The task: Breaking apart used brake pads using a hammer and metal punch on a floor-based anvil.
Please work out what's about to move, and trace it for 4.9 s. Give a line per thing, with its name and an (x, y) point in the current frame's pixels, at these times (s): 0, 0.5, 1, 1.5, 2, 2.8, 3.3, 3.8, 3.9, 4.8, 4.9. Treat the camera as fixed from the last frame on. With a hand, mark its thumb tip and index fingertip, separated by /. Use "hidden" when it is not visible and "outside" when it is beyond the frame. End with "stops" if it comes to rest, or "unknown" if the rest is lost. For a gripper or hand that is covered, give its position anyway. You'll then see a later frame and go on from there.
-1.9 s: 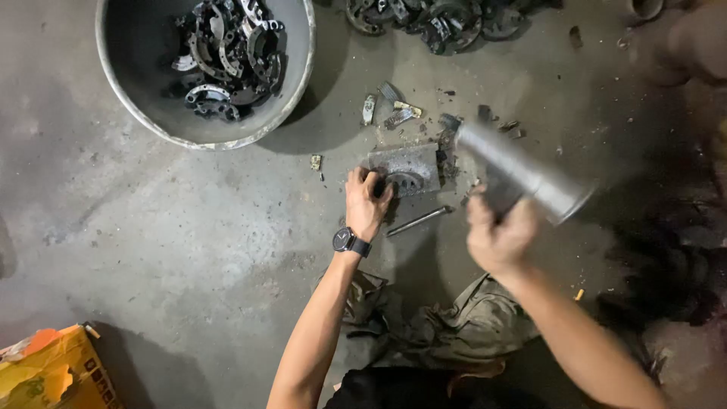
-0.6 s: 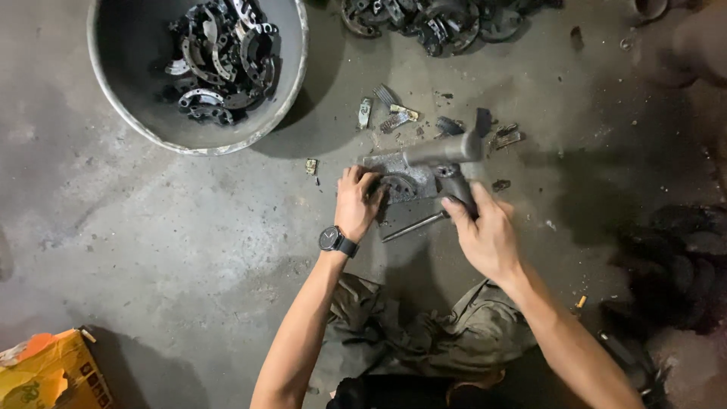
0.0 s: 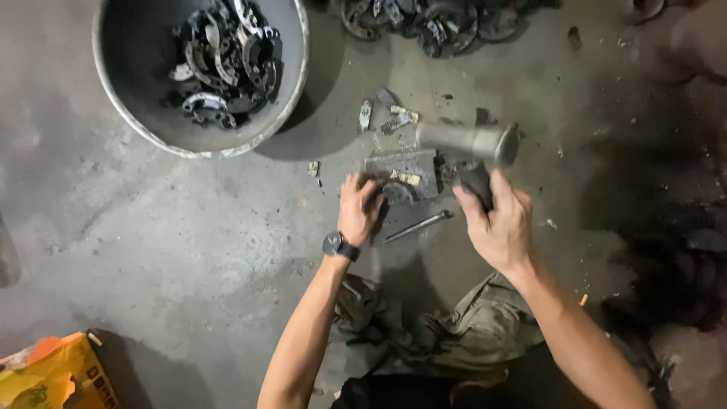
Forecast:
metal hammer: (474, 177) (463, 179) (514, 176) (511, 177) (507, 166) (461, 162) (472, 141) (500, 175) (507, 179) (500, 183) (499, 180)
curved brake shoe: (394, 190) (377, 193) (317, 149) (164, 79) (164, 79) (164, 79) (164, 79) hidden hidden hidden hidden
curved brake shoe: hidden (343, 6) (343, 6) (360, 11) (351, 85) (391, 168) (396, 167) (339, 172) (286, 129) hidden hidden
left hand: (382, 197)/(381, 182) (372, 204)/(363, 195) (325, 149)/(309, 132) (373, 29)/(336, 5) (344, 92)/(334, 78) (378, 177)/(372, 157) (385, 177)/(377, 165) (337, 179)/(323, 172) (289, 145)/(272, 141) outside outside
right hand: (461, 185)/(473, 173) (455, 195)/(458, 205) (504, 184)/(504, 195) (500, 189)/(517, 198) (498, 176)/(515, 182) (453, 181)/(466, 183) (460, 159)/(467, 147) (492, 190)/(499, 202) (499, 193)/(503, 199) (491, 197)/(508, 205) (491, 195)/(508, 201)

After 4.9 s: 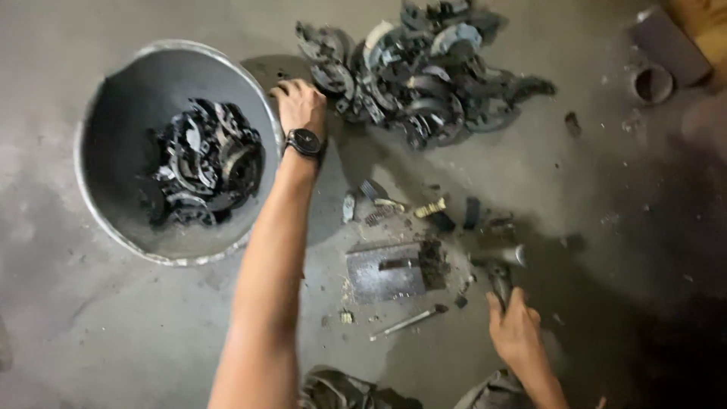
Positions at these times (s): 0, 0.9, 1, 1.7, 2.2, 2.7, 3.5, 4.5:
metal hammer: (500, 281) (451, 260) (444, 286) (438, 261) (421, 279) (409, 270) (507, 268) (512, 259)
curved brake shoe: (289, 84) (362, 277) (364, 272) (367, 274) (365, 275) (356, 284) hidden hidden
left hand: (310, 100)/(301, 88) (375, 273)/(352, 263) (379, 287)/(369, 269) (381, 290)/(373, 270) (379, 289)/(372, 269) (376, 296)/(369, 274) (320, 201)/(321, 174) (358, 229)/(362, 209)
right hand: (490, 298)/(511, 305) (441, 283)/(453, 280) (437, 302)/(449, 294) (430, 288)/(442, 284) (412, 297)/(425, 293) (404, 284)/(415, 270) (495, 278)/(511, 286) (498, 270)/(514, 280)

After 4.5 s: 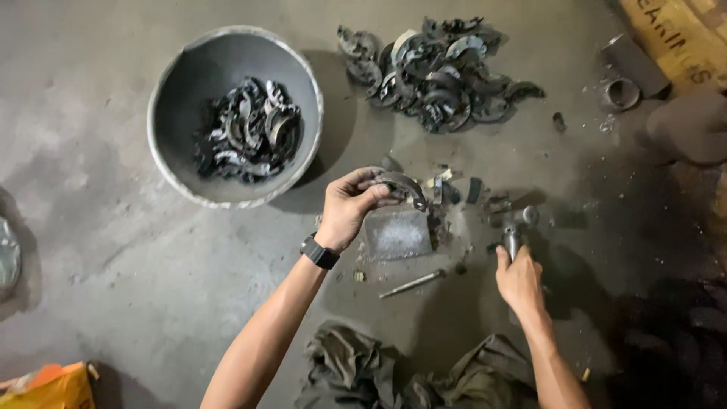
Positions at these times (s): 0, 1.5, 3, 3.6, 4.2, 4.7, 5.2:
metal hammer: (512, 240) (479, 251) (528, 256) (529, 256) (521, 254) (541, 245) (519, 263)
metal punch: (411, 284) (411, 284) (472, 222) (472, 224) (473, 227) (476, 226) (457, 228)
curved brake shoe: (400, 185) (432, 225) (455, 235) (451, 239) (451, 241) (451, 240) (445, 245)
left hand: (382, 188)/(386, 174) (418, 229)/(430, 205) (462, 228)/(464, 217) (457, 231)/(460, 223) (460, 235)/(462, 228) (456, 231)/(469, 222) (447, 233)/(455, 219)
right hand: (500, 249)/(514, 260) (468, 259)/(472, 267) (517, 269)/(516, 280) (521, 272)/(524, 263) (508, 271)/(530, 234) (532, 265)/(547, 228) (515, 279)/(531, 247)

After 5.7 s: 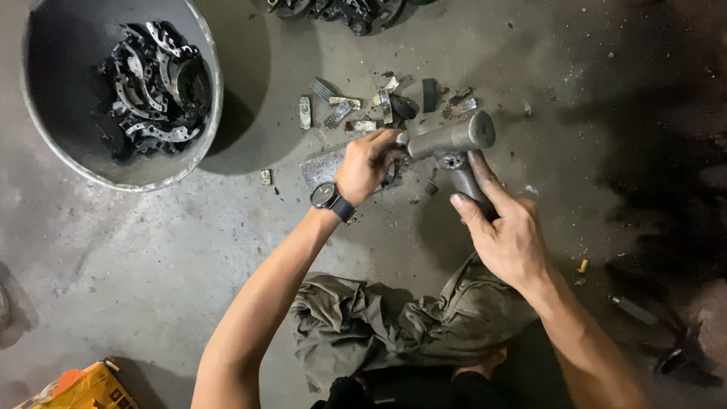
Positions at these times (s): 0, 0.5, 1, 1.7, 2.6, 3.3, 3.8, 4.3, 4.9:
metal hammer: (463, 177) (459, 164) (484, 151) (439, 178) (464, 176) (469, 161) (452, 139) (449, 136) (489, 183)
metal punch: (394, 148) (397, 146) (409, 142) (389, 157) (389, 138) (393, 138) (398, 136) (389, 140) (404, 153)
left hand: (397, 152)/(402, 134) (407, 155)/(408, 138) (409, 151)/(414, 134) (390, 164)/(396, 146) (393, 146)/(391, 133) (397, 144)/(398, 127) (397, 146)/(402, 128) (388, 147)/(393, 134) (403, 160)/(406, 150)
right hand: (456, 200)/(475, 151) (462, 186)/(474, 142) (474, 180)/(483, 143) (446, 191)/(448, 144) (463, 200)/(476, 151) (467, 193)/(481, 141) (460, 153)/(462, 107) (450, 167)/(453, 120) (480, 209)/(500, 160)

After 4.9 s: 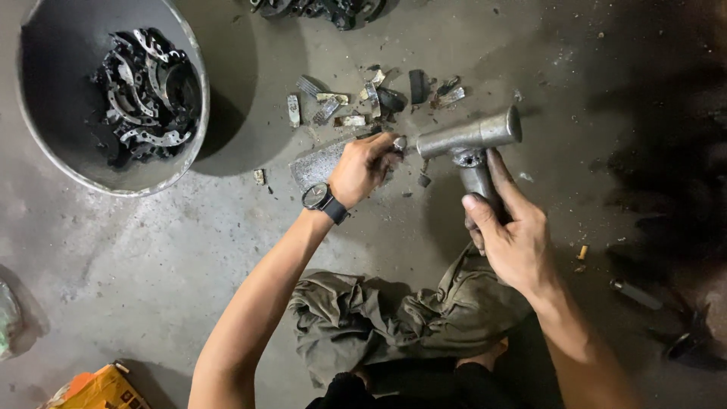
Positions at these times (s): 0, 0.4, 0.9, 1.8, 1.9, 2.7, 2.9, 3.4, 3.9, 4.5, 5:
metal hammer: (477, 177) (473, 179) (445, 167) (471, 191) (470, 191) (467, 185) (457, 189) (462, 194) (465, 188) (446, 174) (476, 178)
metal punch: (392, 149) (389, 148) (389, 153) (391, 156) (391, 156) (396, 161) (395, 161) (385, 162) (396, 159) (392, 165) (382, 138)
left hand: (392, 157)/(394, 147) (393, 153)/(389, 143) (389, 159)/(399, 149) (393, 165)/(389, 158) (393, 165)/(389, 158) (395, 165)/(400, 154) (395, 168)/(396, 158) (388, 169)/(392, 159) (399, 164)/(406, 156) (390, 170)/(399, 156) (382, 145)/(381, 137)
right hand: (469, 204)/(488, 152) (467, 208)/(486, 157) (447, 192)/(452, 144) (463, 216)/(483, 166) (463, 216)/(483, 166) (465, 204)/(477, 159) (455, 204)/(465, 160) (458, 215)/(477, 167) (463, 217)/(481, 168) (452, 193)/(458, 156) (469, 207)/(489, 157)

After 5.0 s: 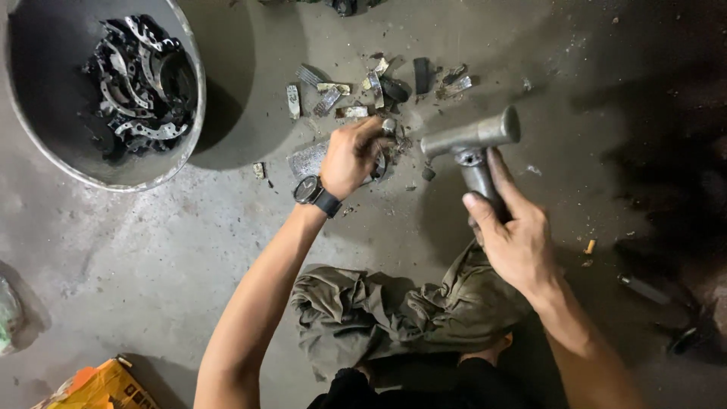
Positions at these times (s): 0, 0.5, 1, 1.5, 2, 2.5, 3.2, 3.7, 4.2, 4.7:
metal hammer: (478, 175) (483, 157) (487, 151) (462, 143) (482, 145) (511, 142) (512, 150) stops
metal punch: (382, 134) (392, 136) (401, 126) (402, 138) (387, 144) (401, 264) stops
curved brake shoe: (378, 164) (384, 163) (386, 170) (389, 175) (405, 205) (408, 207) (382, 222) (371, 213) (334, 224) (299, 234)
left hand: (382, 141)/(381, 133) (389, 144)/(394, 129) (402, 139)/(400, 128) (390, 152)/(405, 131) (387, 162)/(394, 147) (397, 230)/(412, 211) (369, 234)/(374, 204) (364, 217)/(368, 213) (339, 223)/(341, 229) (307, 251)/(289, 205)
right hand: (471, 205)/(491, 153) (475, 190)/(498, 133) (476, 179)/(500, 119) (471, 161)/(473, 122) (480, 173)/(493, 123) (506, 163)/(525, 143) (422, 225)/(414, 208) (396, 240)/(397, 209) (394, 227)/(391, 208) (469, 195)/(474, 178)

